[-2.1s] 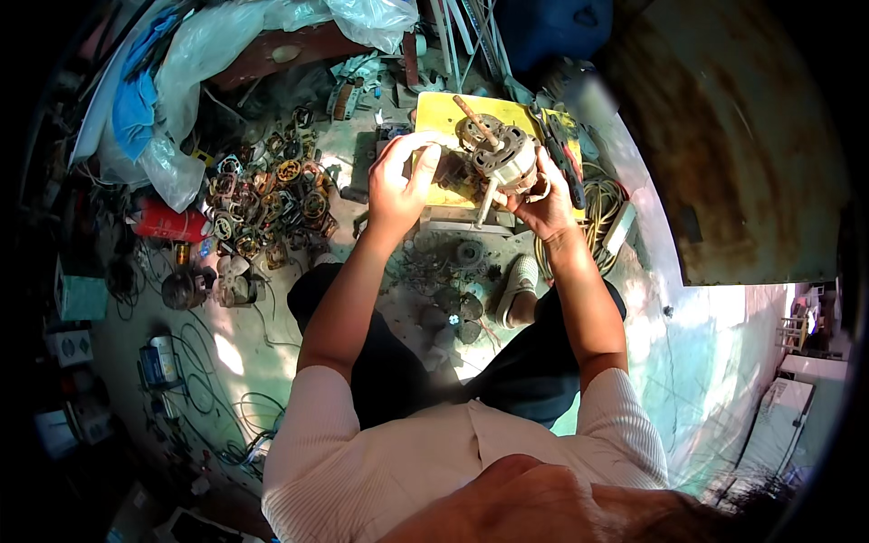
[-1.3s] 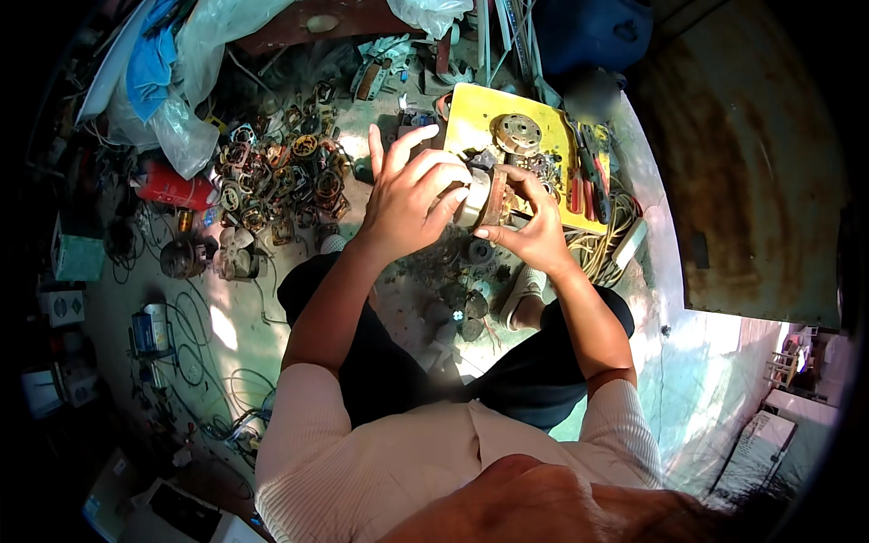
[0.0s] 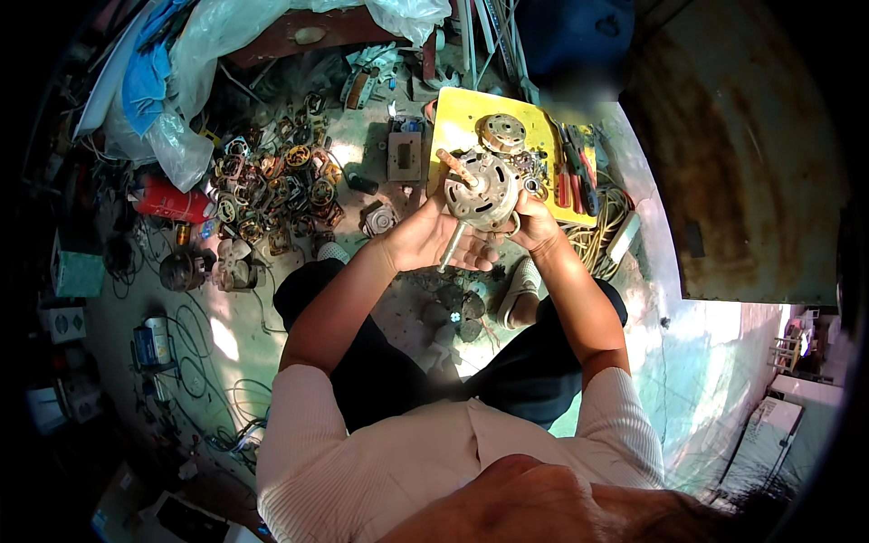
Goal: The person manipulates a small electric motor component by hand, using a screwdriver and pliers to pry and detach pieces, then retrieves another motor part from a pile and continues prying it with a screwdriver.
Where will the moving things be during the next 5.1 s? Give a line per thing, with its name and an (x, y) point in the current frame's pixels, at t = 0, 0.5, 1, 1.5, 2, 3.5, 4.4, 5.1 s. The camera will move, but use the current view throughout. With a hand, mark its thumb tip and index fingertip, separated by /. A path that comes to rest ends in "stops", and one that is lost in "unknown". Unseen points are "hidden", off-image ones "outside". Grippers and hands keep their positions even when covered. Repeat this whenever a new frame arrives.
small electric motor with shaft: (482, 190) (460, 204) (373, 145) (386, 152) (384, 157) (406, 171) stops
small black-handled screwdriver: hidden hidden (497, 168) (503, 162) (516, 168) (466, 154) (476, 177) (460, 182)
left hand: (445, 176)/(502, 227) (423, 174)/(499, 217) (314, 146)/(391, 128) (351, 144)/(385, 134) (357, 146)/(381, 136) (378, 146)/(410, 147) (398, 167)/(402, 151) (404, 168)/(404, 148)
right hand: (520, 195)/(478, 172) (499, 211)/(449, 172) (590, 122)/(577, 132) (494, 170)/(508, 153) (514, 152)/(502, 154) (478, 162)/(475, 149) (473, 183)/(467, 182) (465, 194)/(459, 176)

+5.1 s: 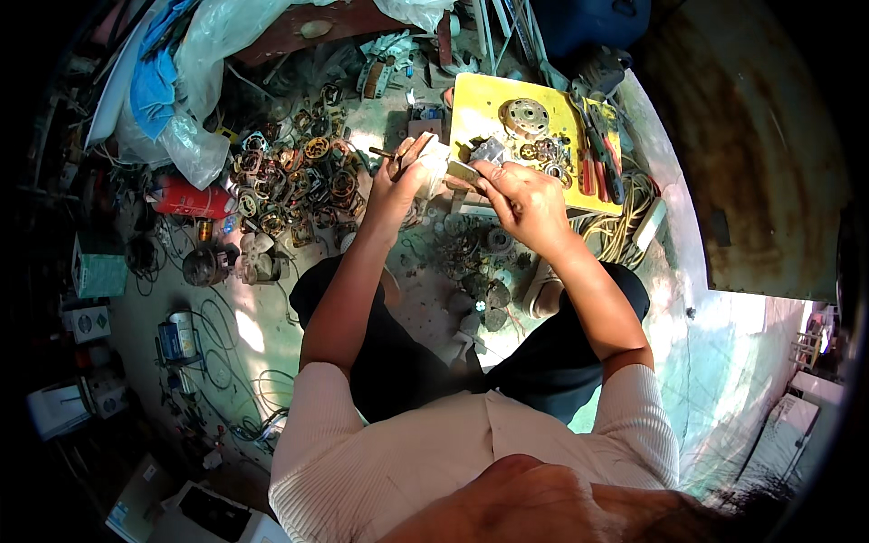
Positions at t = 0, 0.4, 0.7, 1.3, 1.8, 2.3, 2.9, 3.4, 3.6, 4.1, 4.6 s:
small electric motor with shaft: (428, 167) (432, 171) (432, 177) (436, 177) (436, 178) (439, 178) (436, 177) (434, 180) (438, 179) (437, 177) (445, 175)
small black-handled screwdriver: (478, 172) (482, 175) (478, 180) (479, 183) (483, 178) (481, 182) (483, 175) (478, 174) (487, 174) (495, 175) (500, 170)
left hand: (421, 158)/(422, 138) (424, 162)/(430, 139) (425, 165)/(429, 146) (430, 169)/(434, 143) (433, 163)/(438, 147) (436, 165)/(439, 145) (429, 153)/(440, 149) (428, 157)/(436, 151) (432, 159)/(439, 150) (426, 156)/(436, 156) (435, 150)/(448, 156)
right hand: (485, 183)/(478, 165) (489, 181)/(468, 185) (493, 196)/(484, 178) (480, 188)/(463, 182) (483, 179)/(469, 180) (479, 197)/(473, 178) (494, 171)/(470, 170) (483, 190)/(478, 179) (485, 175)/(480, 177) (488, 177)/(490, 167) (498, 172)/(507, 168)

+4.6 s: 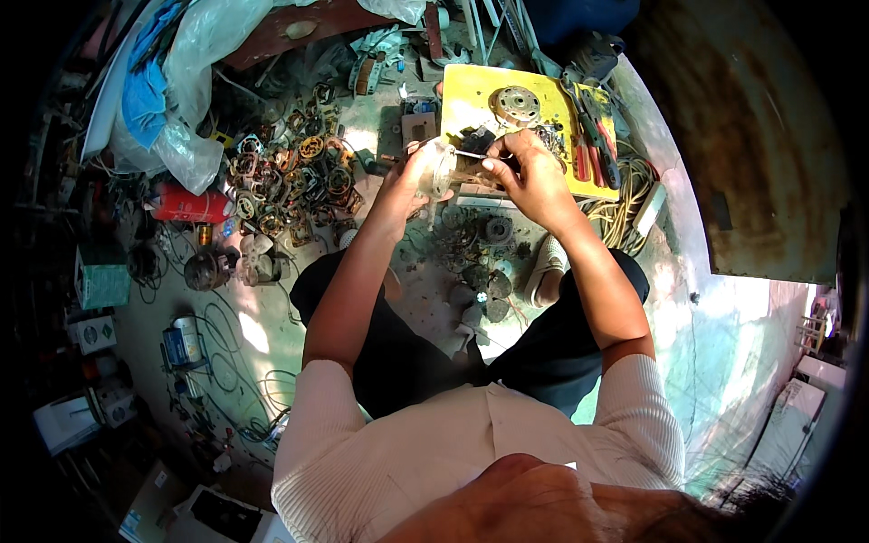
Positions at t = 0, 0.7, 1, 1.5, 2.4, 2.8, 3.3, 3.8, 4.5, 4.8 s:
small electric motor with shaft: (437, 167) (451, 163) (459, 161) (460, 174) (443, 175) (439, 158) (457, 155) (443, 151) (417, 146) (427, 148)
small black-handled screwdriver: (490, 159) (510, 146) (507, 160) (508, 171) (544, 145) (550, 137) (564, 144) stops
left hand: (425, 143)/(439, 148) (428, 135)/(457, 145) (442, 145)/(447, 131) (458, 203)/(450, 149) (428, 178)/(443, 163) (415, 158)/(434, 157) (433, 145)/(452, 143) (414, 138)/(445, 137) (388, 140)/(420, 149) (399, 140)/(426, 152)
right hand: (489, 162)/(498, 157) (505, 137)/(500, 151) (492, 174)/(486, 164) (495, 183)/(483, 182) (526, 148)/(539, 130) (527, 136)/(524, 137) (460, 200)/(457, 147) (464, 195)/(463, 141) (603, 139)/(613, 141) (603, 122)/(613, 127)

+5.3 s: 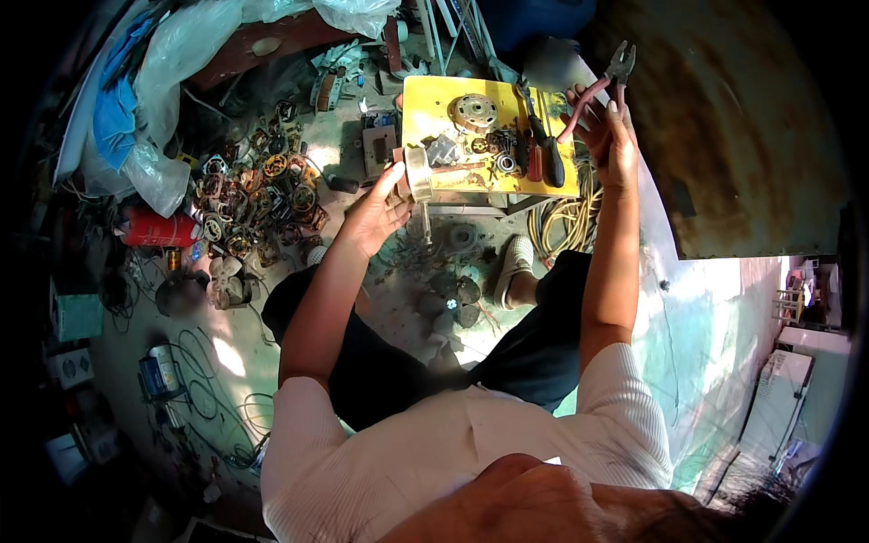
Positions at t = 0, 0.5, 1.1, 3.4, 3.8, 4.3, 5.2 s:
small electric motor with shaft: (413, 175) (431, 180) (433, 170) (427, 175) (435, 181) (424, 179) (424, 167)
red-handled pliers: (606, 91) (526, 194) (457, 200) (447, 251) (497, 258) (501, 242) (447, 199)
left hand: (395, 165)/(406, 172) (424, 178)/(419, 179) (408, 156)/(425, 159) (444, 129)/(436, 141) (380, 151)/(394, 161) (356, 182)/(371, 181) (390, 192)/(391, 188)
right hand: (613, 102)/(598, 81) (506, 215)/(516, 187) (461, 232)/(460, 194) (450, 272)/(442, 232) (493, 278)/(489, 247) (496, 264)/(493, 234) (460, 217)/(455, 190)

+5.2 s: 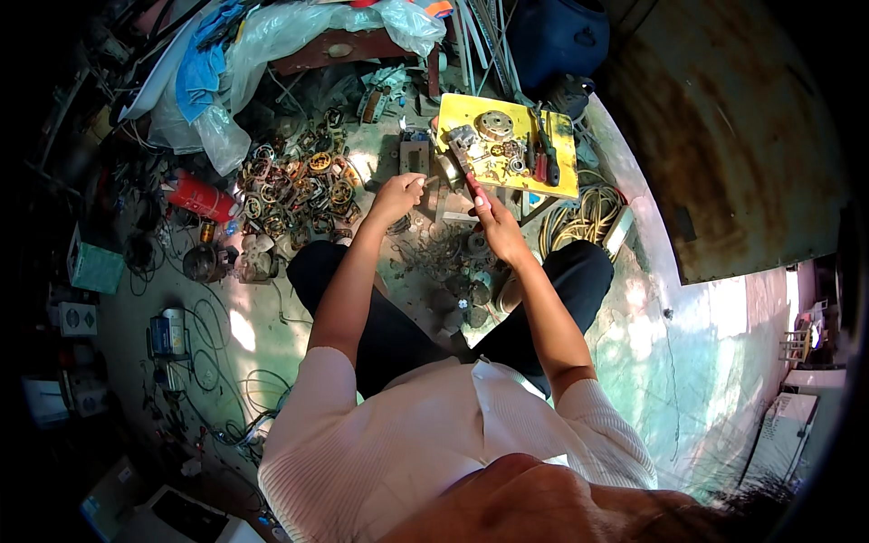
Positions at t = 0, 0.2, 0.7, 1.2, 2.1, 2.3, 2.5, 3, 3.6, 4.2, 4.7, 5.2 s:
small electric motor with shaft: (452, 166) (450, 166) (459, 164) (455, 166) (457, 169) (456, 173) (454, 171) (455, 171) (452, 175) (471, 207) (480, 212) (471, 219)
red-handled pliers: (468, 176) (468, 174) (483, 153) (479, 160) (493, 152) (487, 146) (530, 126) (547, 143) stops
left hand: (422, 181)/(423, 181) (423, 188)/(424, 186) (426, 186)/(424, 192) (424, 183)/(421, 188) (421, 182)/(420, 191) (422, 181)/(419, 191) (421, 183)/(419, 193) (422, 182)/(421, 193) (413, 192)/(415, 200) (444, 220)/(427, 183) (485, 249)/(467, 195) (471, 254)/(451, 203)
right hand: (477, 198)/(475, 181) (478, 194)/(477, 185) (498, 159)/(488, 172) (495, 185)/(491, 167) (505, 185)/(502, 163) (503, 178)/(498, 171) (526, 172)/(515, 147) (543, 158)/(556, 165) (474, 184)/(468, 193) (476, 221)/(470, 198) (489, 237)/(483, 196) (483, 243)/(478, 207)

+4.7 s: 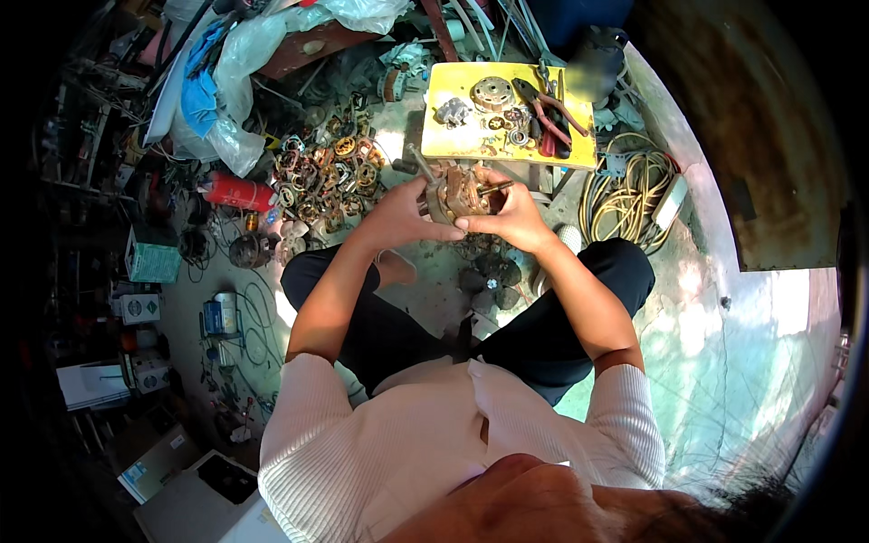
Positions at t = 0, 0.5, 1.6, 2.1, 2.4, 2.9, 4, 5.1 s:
small electric motor with shaft: (456, 195) (452, 202) (454, 210) (451, 214) (450, 213) (463, 211) (459, 214) (449, 223)
left hand: (458, 238)/(448, 176) (453, 241)/(438, 185) (448, 251)/(430, 196) (445, 252)/(435, 196) (444, 243)/(434, 192) (460, 245)/(451, 180) (453, 248)/(449, 187) (444, 264)/(437, 196)
right hand: (462, 224)/(463, 176) (459, 230)/(459, 188) (460, 240)/(463, 195) (463, 245)/(470, 193) (457, 234)/(465, 199) (459, 217)/(458, 204) (458, 239)/(471, 205) (457, 237)/(455, 220)

